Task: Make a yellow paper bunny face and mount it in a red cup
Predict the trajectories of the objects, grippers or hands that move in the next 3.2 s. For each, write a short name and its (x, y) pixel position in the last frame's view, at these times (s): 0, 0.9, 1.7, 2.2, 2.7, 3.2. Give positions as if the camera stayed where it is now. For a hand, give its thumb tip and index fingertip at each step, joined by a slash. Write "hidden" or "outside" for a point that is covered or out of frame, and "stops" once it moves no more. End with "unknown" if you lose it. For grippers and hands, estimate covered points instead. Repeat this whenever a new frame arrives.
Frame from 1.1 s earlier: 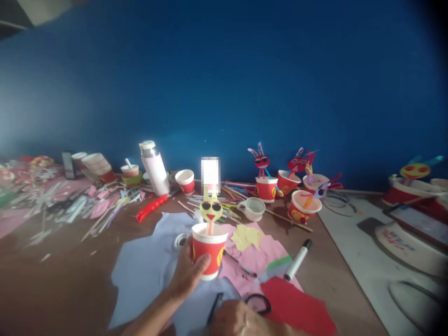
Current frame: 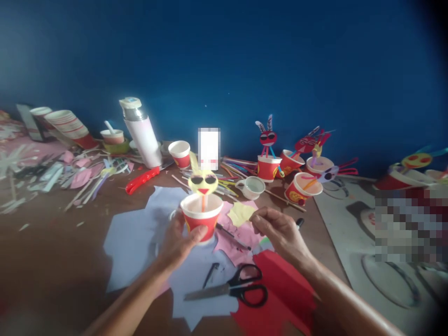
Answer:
red paper cup with yellow bunny face: (202, 216) (184, 214) (172, 212) (171, 213) (187, 217) (152, 214)
thin pen with black grip: (233, 239) (224, 235) (234, 244) (240, 257) (242, 262) (242, 262)
left hand: (206, 224)/(199, 208) (190, 222)/(186, 213) (176, 220)/(170, 212) (176, 219)/(169, 209) (191, 228)/(182, 216) (157, 223)/(149, 214)
right hand: (255, 217)/(253, 227) (242, 246)/(244, 250) (257, 237)/(255, 243) (266, 245)/(266, 253) (263, 248)/(260, 250) (248, 292)/(248, 285)

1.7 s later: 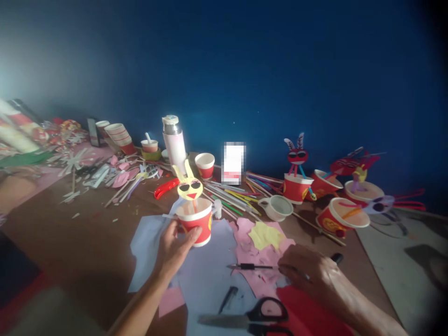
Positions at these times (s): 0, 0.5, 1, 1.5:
red paper cup with yellow bunny face: (195, 221) (195, 222) (209, 228) (177, 220)
thin pen with black grip: (256, 267) (263, 285) (265, 291) (265, 291)
left hand: (199, 230)/(192, 220) (199, 229)/(192, 218) (213, 241)/(203, 226) (182, 230)/(174, 219)
right hand: (283, 264)/(281, 271) (294, 276)/(294, 287) (290, 280)/(287, 282) (271, 330)/(271, 321)

